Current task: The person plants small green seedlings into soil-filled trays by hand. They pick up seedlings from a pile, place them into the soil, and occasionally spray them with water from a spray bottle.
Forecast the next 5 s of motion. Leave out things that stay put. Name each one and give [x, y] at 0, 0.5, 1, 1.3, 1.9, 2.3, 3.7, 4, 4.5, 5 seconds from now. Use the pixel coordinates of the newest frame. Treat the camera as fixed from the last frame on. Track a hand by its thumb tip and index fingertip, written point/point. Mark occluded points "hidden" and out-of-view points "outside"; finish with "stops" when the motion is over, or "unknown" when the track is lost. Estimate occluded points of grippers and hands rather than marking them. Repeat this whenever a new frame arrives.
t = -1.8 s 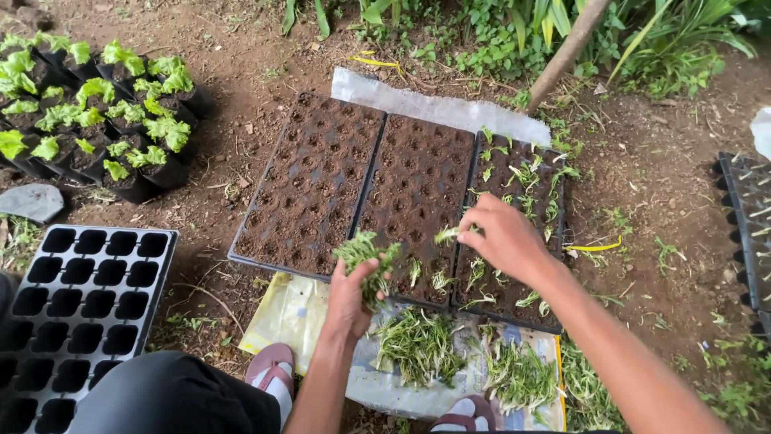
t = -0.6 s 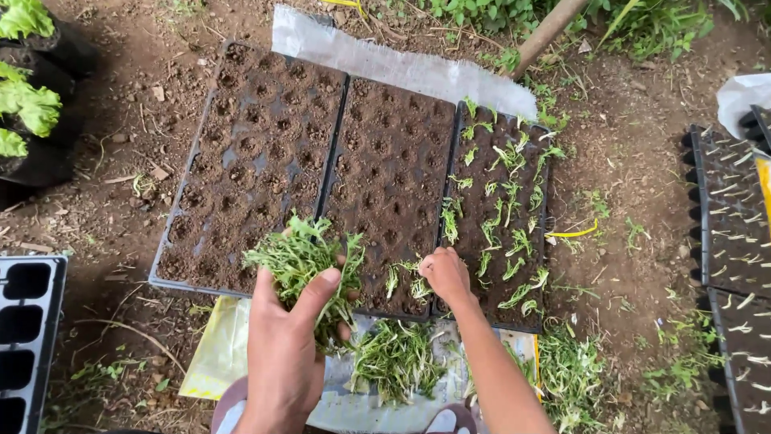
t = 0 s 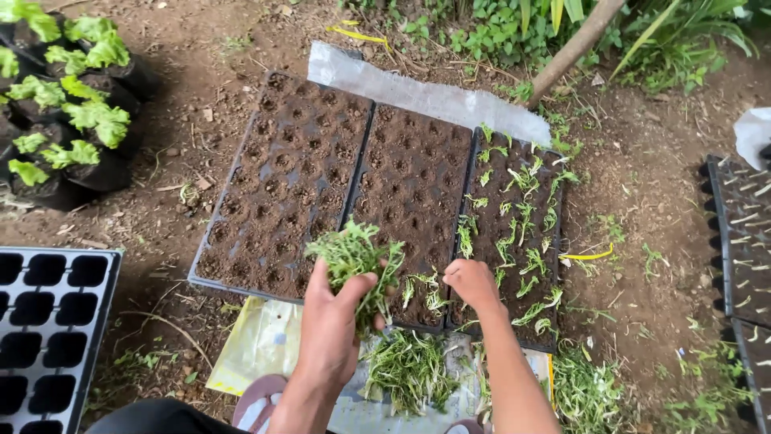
bunch of green seedlings: [355, 263] [380, 275] [425, 294] [404, 300] [326, 292] [355, 299] [379, 295] [364, 291] [309, 278] [307, 270]
bushy green seedling: hidden hidden hidden outside [481, 402] hidden hidden hidden [419, 252] [380, 244]
left hand: [371, 275]/[343, 250] [400, 289]/[352, 263] [436, 335]/[395, 276] [419, 329]/[392, 252] [355, 318]/[316, 244] [378, 322]/[346, 255] [409, 319]/[373, 249] [394, 311]/[347, 244] [347, 291]/[288, 232] [338, 280]/[285, 229]
right hand: [443, 278]/[441, 279] [406, 330]/[420, 319] [492, 311]/[487, 293] [532, 284]/[528, 283] [452, 319]/[458, 326] [446, 313]/[448, 296] [449, 311]/[443, 293] [474, 293]/[468, 269] [432, 274]/[435, 281] [408, 272]/[413, 274]

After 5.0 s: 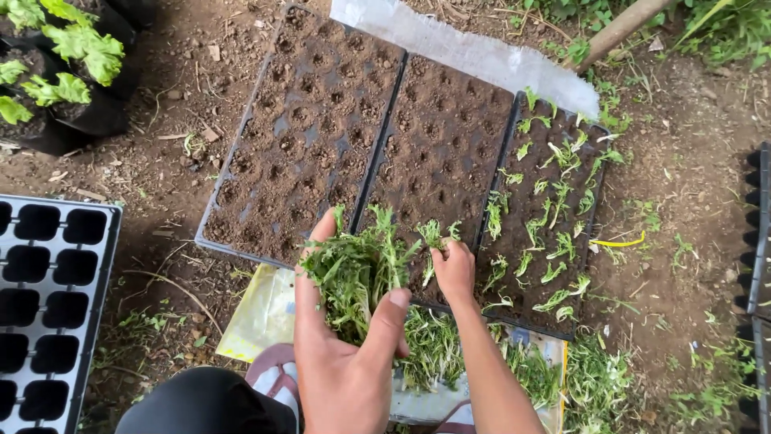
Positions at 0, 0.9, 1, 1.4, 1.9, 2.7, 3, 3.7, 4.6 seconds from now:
bunch of green seedlings: [358, 272] [363, 274] [360, 274] [357, 278] [363, 282] [365, 281] [357, 296] [343, 301] [358, 297]
bushy green seedling: [435, 236] [443, 240] [451, 238] [448, 237] [448, 239] [451, 251] stops
left hand: [397, 289]/[330, 217] [405, 291]/[333, 218] [404, 292]/[330, 218] [398, 297]/[327, 220] [404, 298]/[332, 221] [407, 303]/[336, 224] [402, 311]/[326, 229] [391, 322]/[313, 233] [406, 315]/[331, 230]
right hand: [434, 250]/[439, 252] [431, 258]/[438, 258] [432, 259]/[442, 263] [433, 257]/[435, 263] [433, 259]/[441, 260] [448, 265]/[446, 268] [426, 279]/[435, 277] [430, 290]/[431, 288] [431, 306]/[425, 292]

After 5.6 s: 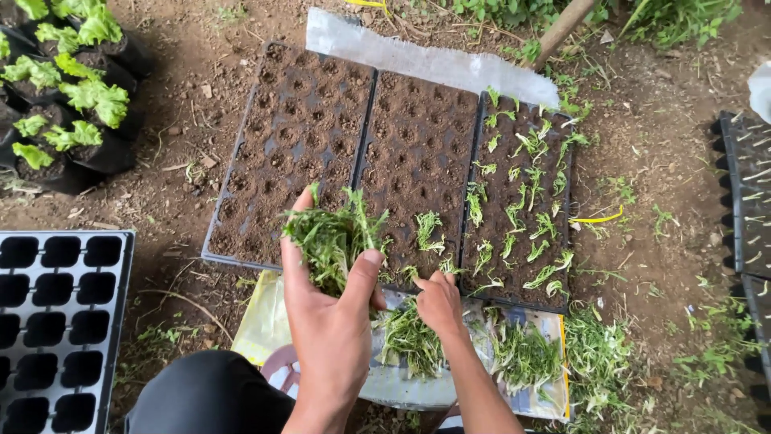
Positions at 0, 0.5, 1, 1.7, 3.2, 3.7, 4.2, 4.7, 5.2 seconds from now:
bunch of green seedlings: [334, 240] [341, 242] [376, 246] [395, 255] [302, 238] [304, 231] [303, 230] [305, 230] [309, 229]
small green seedling: hidden hidden hidden [423, 244] [381, 250] [390, 252] hidden hidden hidden
left hand: [371, 249]/[309, 190] [376, 256]/[324, 193] [411, 270]/[368, 203] [403, 283]/[390, 210] [335, 246]/[274, 192] [334, 234]/[282, 189] [333, 234]/[283, 188] [336, 235]/[283, 189] [339, 234]/[288, 189]
right hand: [423, 292]/[415, 274] [436, 296]/[440, 303] [428, 254]/[412, 243] [420, 266]/[422, 263] [407, 255]/[406, 249] [390, 240]/[391, 239] [400, 245]/[393, 239] [398, 255]/[392, 241] [407, 256]/[391, 241]

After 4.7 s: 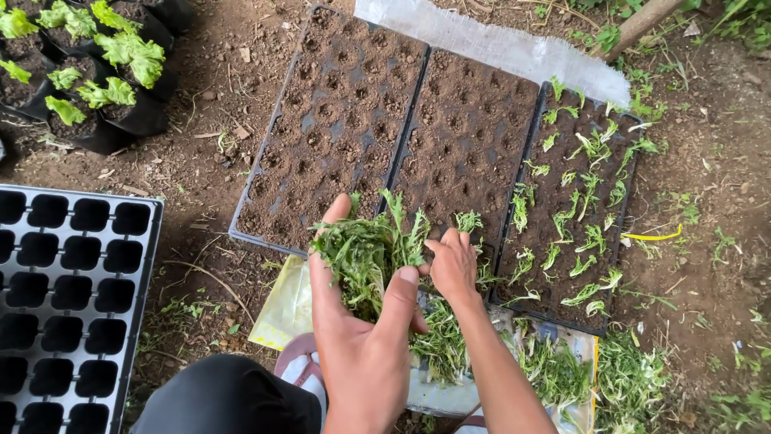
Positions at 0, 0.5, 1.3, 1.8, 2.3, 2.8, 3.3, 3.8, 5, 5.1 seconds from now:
bunch of green seedlings: [366, 254] [371, 254] [364, 269] [403, 298] [379, 293] [403, 300] [412, 311] [426, 313] [321, 297] [291, 301]
left hand: [404, 266]/[344, 200] [408, 266]/[350, 201] [403, 286]/[351, 207] [438, 319]/[384, 224] [410, 307]/[368, 233] [460, 330]/[409, 230] [466, 341]/[418, 237] [459, 344]/[421, 235] [375, 313]/[285, 225] [350, 313]/[252, 230]
right hand: [433, 257]/[427, 241] [442, 259]/[426, 241] [447, 270]/[450, 273] [466, 331]/[453, 317] [459, 333]/[450, 326] [499, 301]/[486, 285] [478, 312]/[467, 272] [473, 304]/[459, 292] [591, 278]/[614, 253] [596, 263]/[610, 242]

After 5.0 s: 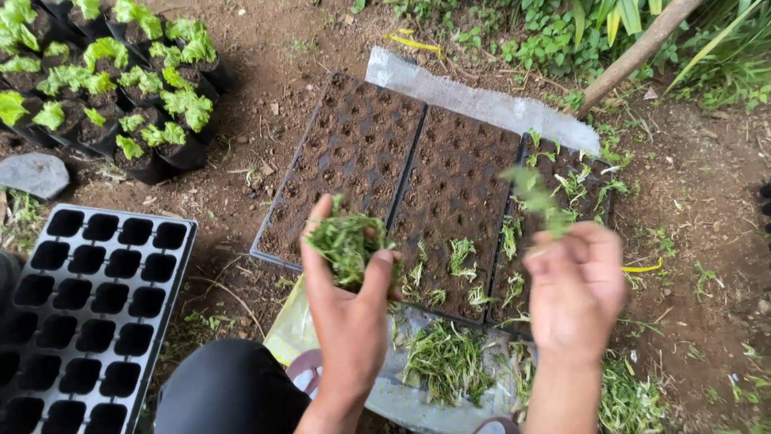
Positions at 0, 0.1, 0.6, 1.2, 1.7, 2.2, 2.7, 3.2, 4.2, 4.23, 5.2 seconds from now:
bunch of green seedlings: [349, 245] [329, 244] [315, 235] [313, 228] [318, 230] [319, 229] [327, 234] [358, 234] [403, 247] [401, 246] [361, 240]
long-leafed green seedling: [540, 203] [609, 232] [398, 228] [387, 219] [394, 222] [389, 229] [386, 245] stops
left hand: [386, 255]/[327, 196] [369, 252]/[306, 197] [351, 238]/[295, 192] [349, 227]/[301, 189] [353, 232]/[305, 192] [354, 228]/[304, 191] [363, 238]/[310, 192] [385, 238]/[351, 191] [420, 257]/[411, 209] [419, 256]/[409, 208] [380, 240]/[371, 211]
right hand: [543, 246]/[557, 226] [549, 240]/[557, 222] [403, 256]/[405, 248] [407, 236]/[400, 244] [400, 252]/[407, 261] [413, 265]/[395, 248] [414, 269]/[398, 248] [422, 273]/[415, 275] [442, 257]/[433, 255] [443, 259]/[436, 257] [471, 235]/[468, 233]

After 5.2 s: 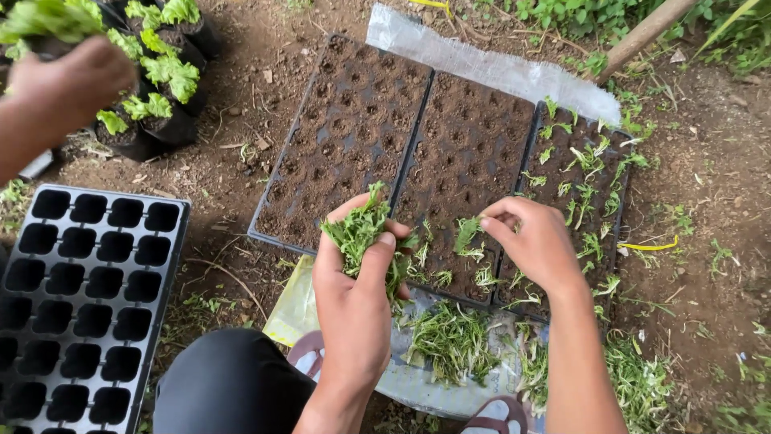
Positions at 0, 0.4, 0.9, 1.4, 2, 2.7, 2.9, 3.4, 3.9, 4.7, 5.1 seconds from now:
bunch of green seedlings: [364, 237] [396, 234] [437, 266] [440, 274] [462, 274] [439, 275] [440, 268] [412, 262] [377, 252] [311, 244] [323, 240]
thin-stemmed seedling: [470, 227] [458, 218] [474, 261] [485, 272] [511, 272] hidden hidden hidden hidden hidden hidden
small green seedling: hidden hidden hidden hidden hidden hidden hidden [437, 250] [480, 222] [412, 172] [403, 189]
left hand: [385, 238]/[374, 204] [427, 242]/[419, 204] [473, 274]/[477, 259] [479, 282]/[482, 278] [492, 289]/[490, 293] [477, 284]/[481, 287] [482, 274]/[480, 274] [459, 264]/[458, 258] [409, 239]/[414, 237] [341, 223]/[344, 221] [351, 217]/[356, 220]
right hand: [484, 224]/[481, 220] [478, 222]/[471, 221] [492, 263]/[484, 261] [487, 286]/[481, 263] [511, 267]/[509, 275] [644, 364]/[656, 373] [577, 285]/[585, 293] [454, 273]/[452, 262] [515, 242]/[495, 224] [422, 191]/[424, 187] [416, 209]/[414, 208]

